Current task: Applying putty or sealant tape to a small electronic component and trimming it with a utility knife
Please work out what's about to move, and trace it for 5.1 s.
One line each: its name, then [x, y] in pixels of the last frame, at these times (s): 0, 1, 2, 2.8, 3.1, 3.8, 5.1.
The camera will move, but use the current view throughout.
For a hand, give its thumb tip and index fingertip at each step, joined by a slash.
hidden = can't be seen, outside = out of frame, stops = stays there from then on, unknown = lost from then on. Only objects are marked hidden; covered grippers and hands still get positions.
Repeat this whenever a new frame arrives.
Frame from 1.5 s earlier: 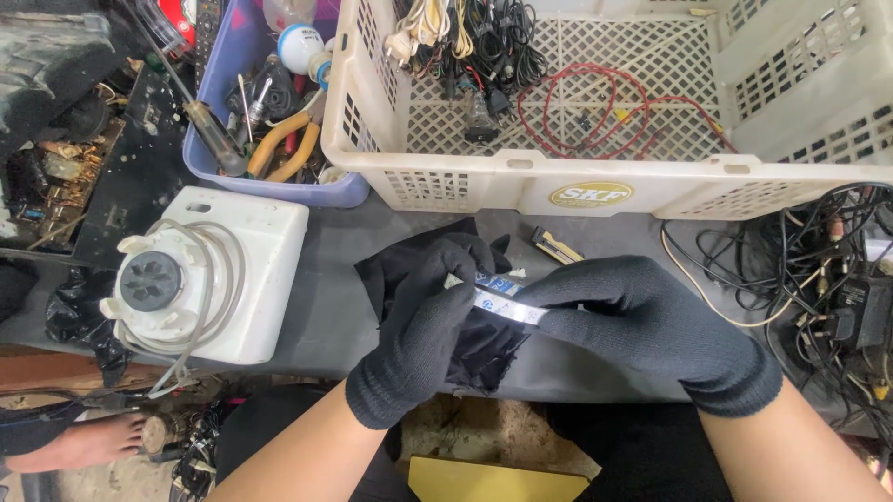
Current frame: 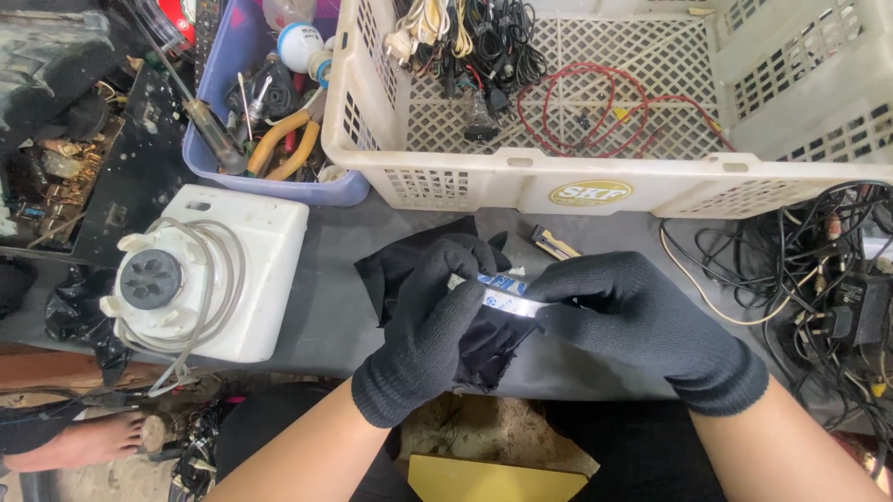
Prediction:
white tape roll with blue print: [498, 294] [497, 286] [491, 261] [495, 252] [506, 253] [519, 266] [518, 259]
yellow utility knife: [560, 248] [560, 248] [569, 257] [563, 263] [569, 255] [557, 244] [648, 233]
left hand: [471, 281]/[477, 292] [469, 272]/[477, 280] [480, 255]/[468, 267] [477, 250]/[469, 270] [489, 252]/[488, 272] [515, 289]/[528, 280] [516, 286]/[527, 271]
right hand: [540, 314]/[518, 308] [536, 302]/[512, 293] [556, 273]/[571, 248] [573, 281]/[563, 287] [561, 263]/[538, 246] [554, 257]/[531, 260] [640, 203]/[628, 203]

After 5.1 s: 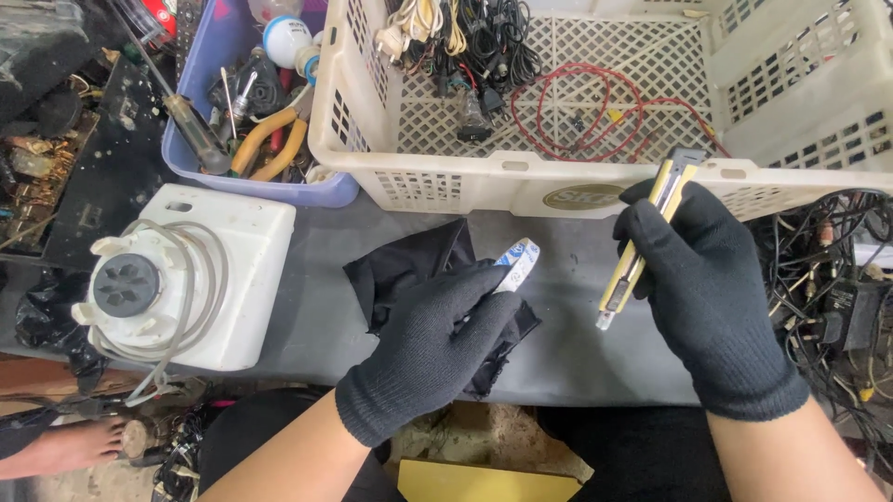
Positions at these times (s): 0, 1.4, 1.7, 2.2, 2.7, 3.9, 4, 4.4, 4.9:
white tape roll with blue print: [512, 266] [476, 264] [499, 279] [494, 270] [483, 256] [483, 247] [483, 246] [484, 249] [497, 265]
yellow utility knife: [645, 240] [517, 277] [544, 272] [572, 239] [532, 237] [533, 249] [528, 250] [521, 261] [545, 263]
left hand: [510, 294]/[521, 279] [499, 273]/[502, 247] [522, 297]/[523, 266] [511, 290]/[521, 255] [496, 266]/[501, 233] [500, 275]/[501, 231] [500, 275]/[502, 231] [504, 280]/[500, 232] [495, 276]/[520, 249]
right hand: [637, 208]/[625, 208] [520, 312]/[495, 276] [556, 282]/[562, 336] [574, 242]/[583, 330] [542, 246]/[531, 287] [539, 269]/[533, 229] [536, 271]/[528, 231] [531, 287]/[518, 242] [555, 285]/[539, 243]

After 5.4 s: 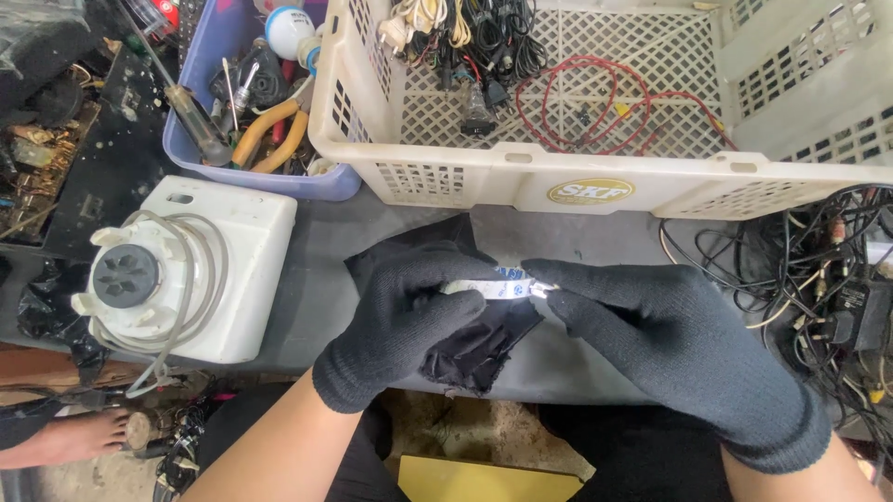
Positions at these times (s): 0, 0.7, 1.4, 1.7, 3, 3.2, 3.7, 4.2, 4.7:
white tape roll with blue print: [494, 284] [484, 299] [480, 302] [476, 304] [480, 317] stops
yellow utility knife: [546, 289] [535, 306] [521, 316] [514, 314] [521, 320] stops
left hand: [479, 291]/[497, 281] [499, 309]/[511, 294] [508, 321]/[508, 279] [508, 321]/[500, 292] [506, 332]/[510, 310] [505, 334]/[508, 310] [503, 328]/[507, 303] [495, 328]/[514, 291] [499, 328]/[506, 299]
right hand: [554, 310]/[528, 270] [554, 322]/[522, 280] [537, 326]/[506, 290] [534, 326]/[497, 291] [523, 333]/[497, 308] [519, 334]/[496, 307] [516, 333]/[494, 306] [522, 333]/[499, 300] [516, 337]/[496, 307]

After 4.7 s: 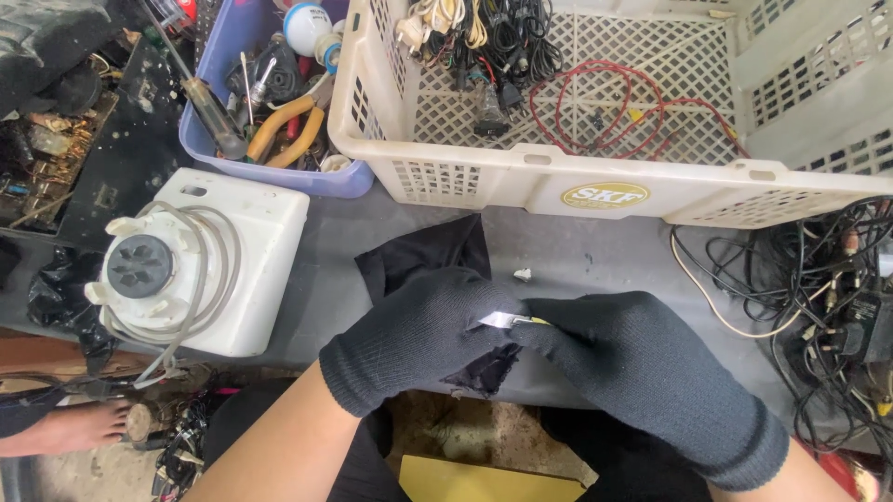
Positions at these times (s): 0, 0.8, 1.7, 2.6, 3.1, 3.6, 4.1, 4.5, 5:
white tape roll with blue print: [497, 319] [496, 321] [505, 311] [510, 323] [514, 317] [526, 299] [510, 261] [512, 267] [503, 269]
yellow utility knife: [534, 321] [536, 324] [565, 303] [575, 307] [580, 305] [602, 294] [548, 270] [542, 273] [528, 279]
left hand: [511, 329]/[519, 300] [518, 334]/[523, 304] [538, 336]/[537, 294] [517, 335]/[533, 308] [530, 339]/[539, 304] [525, 326]/[548, 310] [523, 290]/[530, 247] [532, 293]/[528, 292] [525, 285]/[532, 277]
right hand: [529, 337]/[509, 307] [520, 339]/[504, 314] [537, 306]/[535, 332] [530, 324]/[576, 349] [540, 314]/[589, 353] [559, 304]/[544, 295] [553, 297]/[539, 242] [556, 298]/[535, 248] [547, 306]/[524, 255]

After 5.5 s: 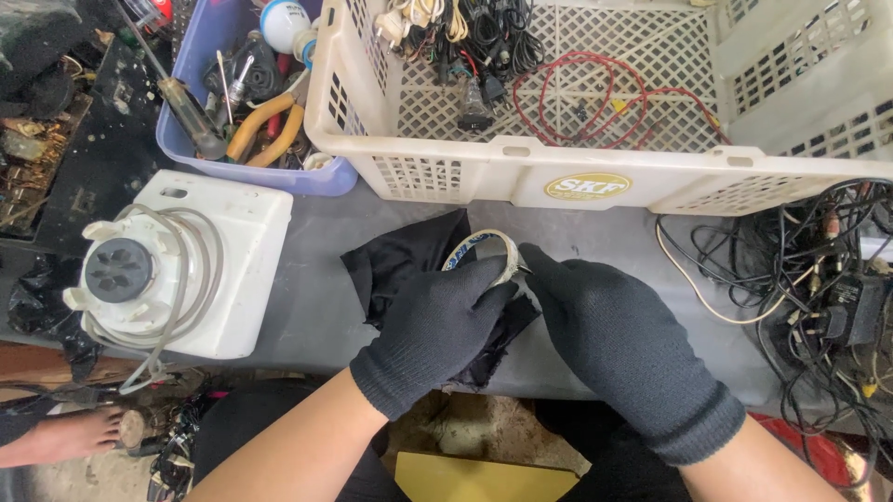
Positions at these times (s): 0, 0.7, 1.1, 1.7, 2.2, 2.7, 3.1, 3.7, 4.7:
yellow utility knife: [523, 271] [511, 277] [510, 281] [514, 279] [516, 281] [515, 283] [512, 283] [510, 285] hidden
left hand: [505, 287]/[508, 263] [499, 294]/[505, 271] [499, 294]/[508, 273] [499, 295]/[507, 273] [503, 297]/[504, 272] [503, 298]/[507, 272] [497, 296]/[507, 277] stops
right hand: [541, 292]/[518, 251] [541, 309]/[518, 273] [545, 312]/[516, 271] [547, 307]/[518, 279] [551, 309]/[521, 269] [554, 318]/[518, 272] [552, 320]/[517, 273] [546, 319]/[518, 283] [539, 317]/[514, 288]

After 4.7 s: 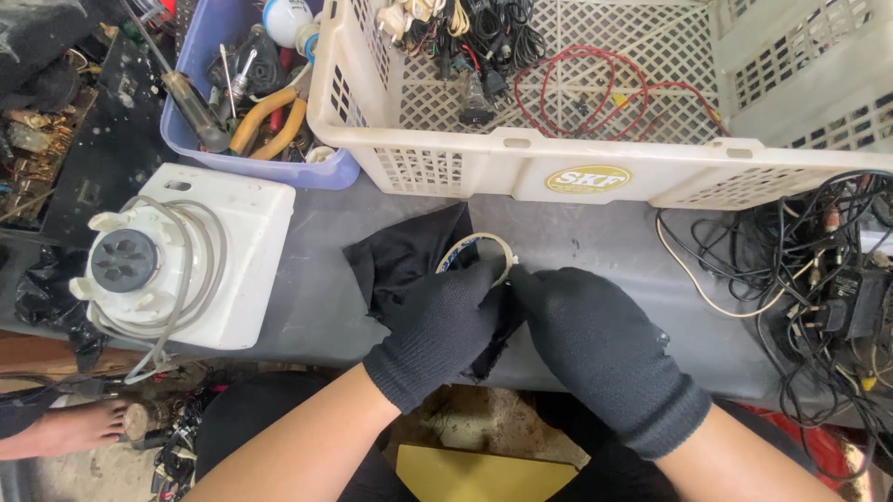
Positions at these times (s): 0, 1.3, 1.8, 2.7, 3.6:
white tape roll with blue print: [474, 264] [509, 290] [505, 312] [501, 307] [499, 307]
left hand: [508, 291]/[509, 272] [528, 312]/[537, 295] [541, 357]/[535, 305] [526, 338]/[534, 302] [511, 329]/[536, 286]
right hand: [541, 309]/[516, 281] [543, 280]/[515, 250] [549, 301]/[514, 274] [542, 312]/[507, 284] [523, 316]/[493, 297]

